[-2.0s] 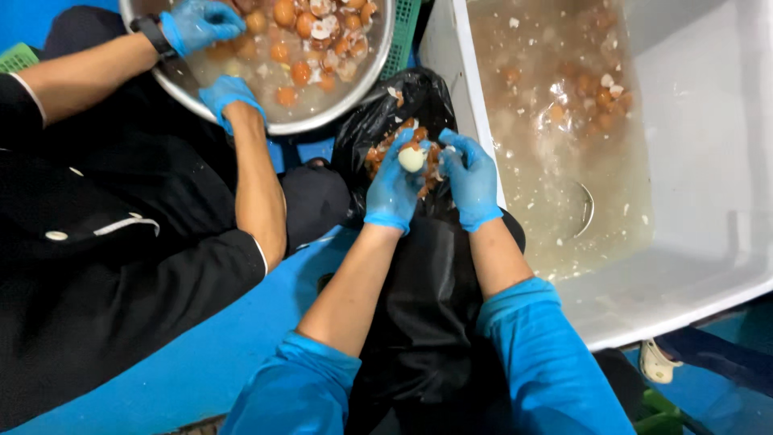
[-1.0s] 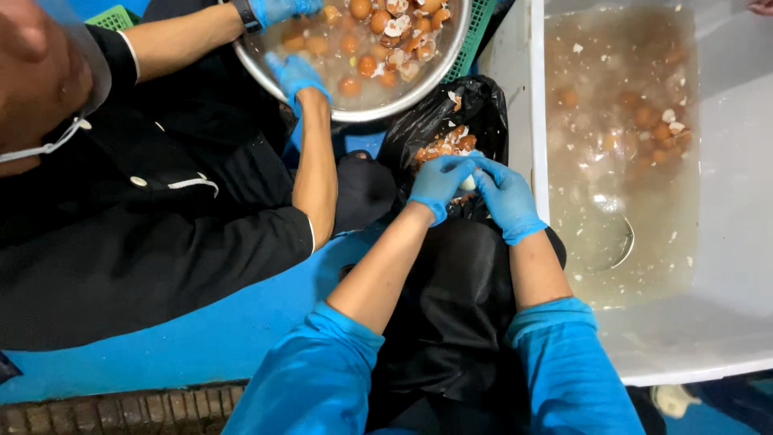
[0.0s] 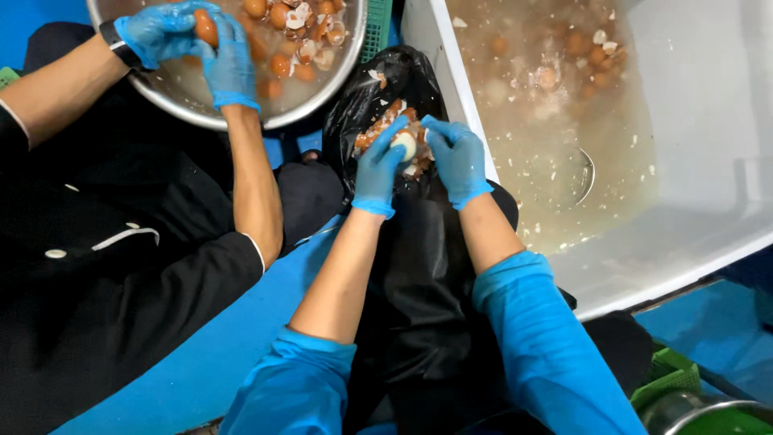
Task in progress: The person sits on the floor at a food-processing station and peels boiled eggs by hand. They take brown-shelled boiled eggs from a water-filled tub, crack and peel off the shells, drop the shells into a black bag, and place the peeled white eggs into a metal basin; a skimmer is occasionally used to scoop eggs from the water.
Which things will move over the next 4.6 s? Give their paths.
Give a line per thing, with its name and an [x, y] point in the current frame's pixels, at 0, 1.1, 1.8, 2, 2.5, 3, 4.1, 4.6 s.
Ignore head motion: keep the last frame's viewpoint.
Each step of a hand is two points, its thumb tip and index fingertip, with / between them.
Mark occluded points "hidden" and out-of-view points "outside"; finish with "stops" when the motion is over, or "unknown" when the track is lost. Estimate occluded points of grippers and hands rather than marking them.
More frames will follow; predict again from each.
white boiled egg: [403, 146] [416, 142] [419, 139] [422, 138] [417, 142] [422, 141] [383, 143] [403, 139]
left hand: [404, 150]/[402, 121] [397, 137]/[405, 133] [391, 133]/[398, 138] [411, 153]/[406, 134] [427, 152]/[410, 121] [430, 151]/[414, 124] [376, 142]/[389, 130] [391, 140]/[401, 134]
right hand: [432, 134]/[427, 123] [428, 128]/[418, 122] [426, 136]/[425, 115] [428, 136]/[427, 116] [430, 135]/[427, 125] [435, 130]/[428, 122] [416, 146]/[415, 116] [404, 153]/[408, 131]

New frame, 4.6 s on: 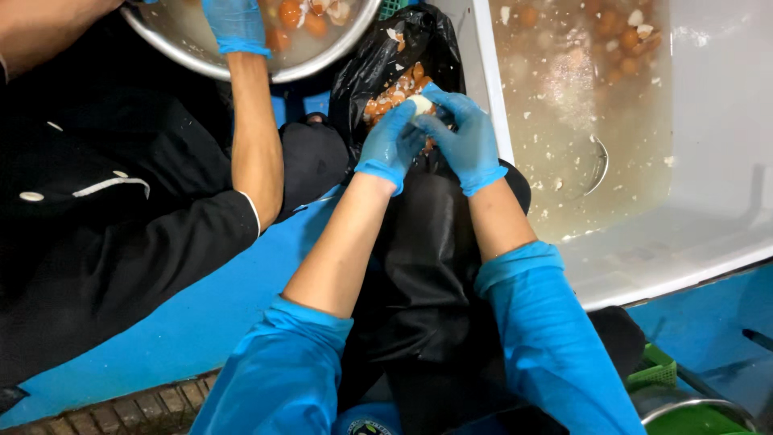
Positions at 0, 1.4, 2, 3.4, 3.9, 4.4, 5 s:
white boiled egg: [419, 108] [422, 112] [424, 109] outside hidden hidden hidden
left hand: [405, 107]/[416, 102] [421, 113]/[415, 98] [421, 119]/[415, 89] outside unknown
right hand: [419, 122]/[426, 99] [439, 105]/[438, 96] [455, 94]/[447, 94] [474, 80]/[509, 27] [472, 83]/[501, 38] [468, 81]/[496, 38] [533, 129]/[533, 122]

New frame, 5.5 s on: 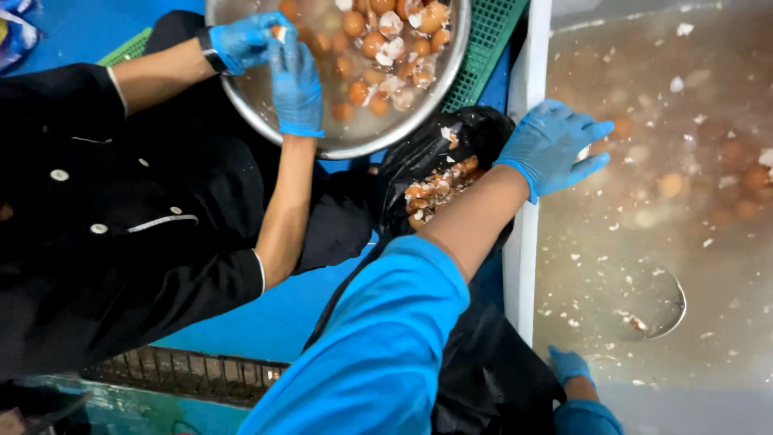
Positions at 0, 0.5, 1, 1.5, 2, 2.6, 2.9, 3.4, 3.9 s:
metal mesh skimmer: [647, 302] [647, 302] [640, 306] [672, 314] [665, 321] [604, 314] [606, 337] [591, 258] [601, 273]
left hand: [602, 158]/[608, 126] [567, 153]/[557, 143] [560, 156]/[575, 145] unknown
right hand: [539, 347]/[543, 345] [619, 371]/[633, 371] [644, 321]/[641, 325] [701, 332]/[700, 332] [678, 360]/[689, 359] [617, 314]/[603, 317] [629, 341]/[611, 335] [610, 350]/[593, 339] [570, 342]/[567, 327]

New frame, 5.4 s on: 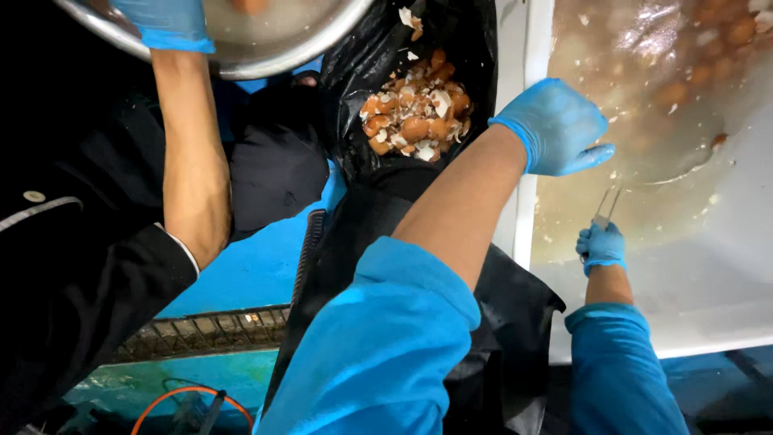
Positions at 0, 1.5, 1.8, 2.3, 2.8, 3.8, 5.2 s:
metal mesh skimmer: [652, 145] [587, 87] [565, 121] hidden hidden [521, 238] hidden
heap of brown eggs: hidden [594, 71] [578, 112] [561, 153] [549, 166] [532, 176] hidden
left hand: [607, 149]/[573, 137] [580, 131]/[555, 135] [579, 132]/[563, 135] [610, 119]/[592, 120] [569, 129]/[562, 133] [577, 127]/[559, 126] [577, 211]/[601, 182]
right hand: [591, 208]/[592, 207] [553, 213]/[543, 206] [530, 234]/[525, 226] [498, 238]/[498, 234] [525, 244]/[534, 240] [543, 172]/[558, 156] [597, 189]/[562, 181]

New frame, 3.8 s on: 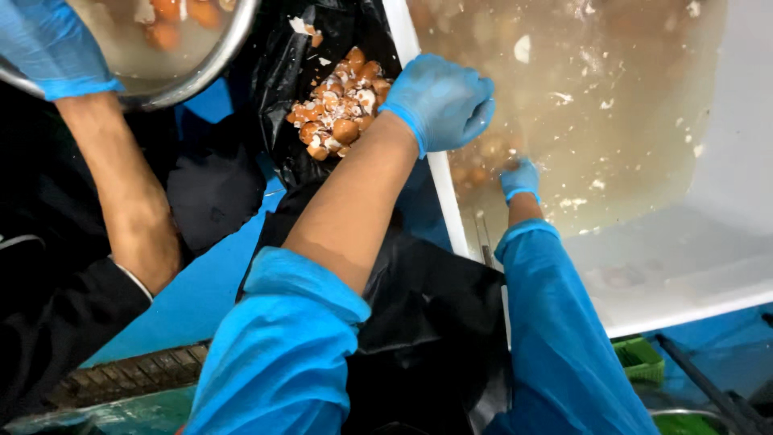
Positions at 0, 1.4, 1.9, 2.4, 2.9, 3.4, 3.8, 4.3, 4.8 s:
brown boiled egg: hidden [482, 178] [417, 139] [380, 139] [356, 125] [353, 123] [363, 118] [337, 93] [364, 107]
left hand: [483, 102]/[467, 105] [483, 186]/[503, 153] [414, 134]/[419, 108] [390, 144]/[382, 107] [368, 127]/[363, 116] [368, 126]/[360, 102] [368, 121]/[365, 102] [336, 98]/[332, 55] [368, 112]/[367, 77]
right hand: [492, 154]/[505, 135] [516, 162]/[486, 159] [414, 171]/[432, 123] [392, 157]/[390, 121] [380, 144]/[360, 110] [378, 133]/[371, 107] [389, 118]/[377, 103] [384, 129]/[376, 96] [374, 117]/[372, 89]

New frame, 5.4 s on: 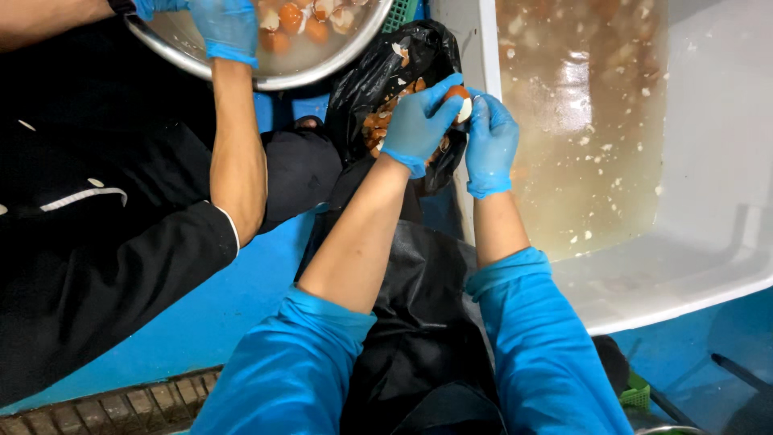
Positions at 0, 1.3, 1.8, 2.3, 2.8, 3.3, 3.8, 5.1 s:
brown boiled egg: [457, 104] [460, 110] [453, 86] [458, 97] [468, 101] [461, 94] [456, 87] [472, 97]
left hand: [457, 103]/[455, 75] [462, 104]/[461, 86] [447, 85]/[452, 60] [457, 102]/[458, 76] [468, 104]/[468, 80] [464, 102]/[458, 76] [448, 88]/[448, 64] [467, 95]/[468, 70]
right hand: [479, 101]/[466, 96] [486, 105]/[478, 96] [464, 123]/[464, 108] [474, 107]/[480, 98] [490, 109]/[492, 109] [483, 109]/[484, 108] [475, 127]/[476, 106] [499, 94]/[489, 80]

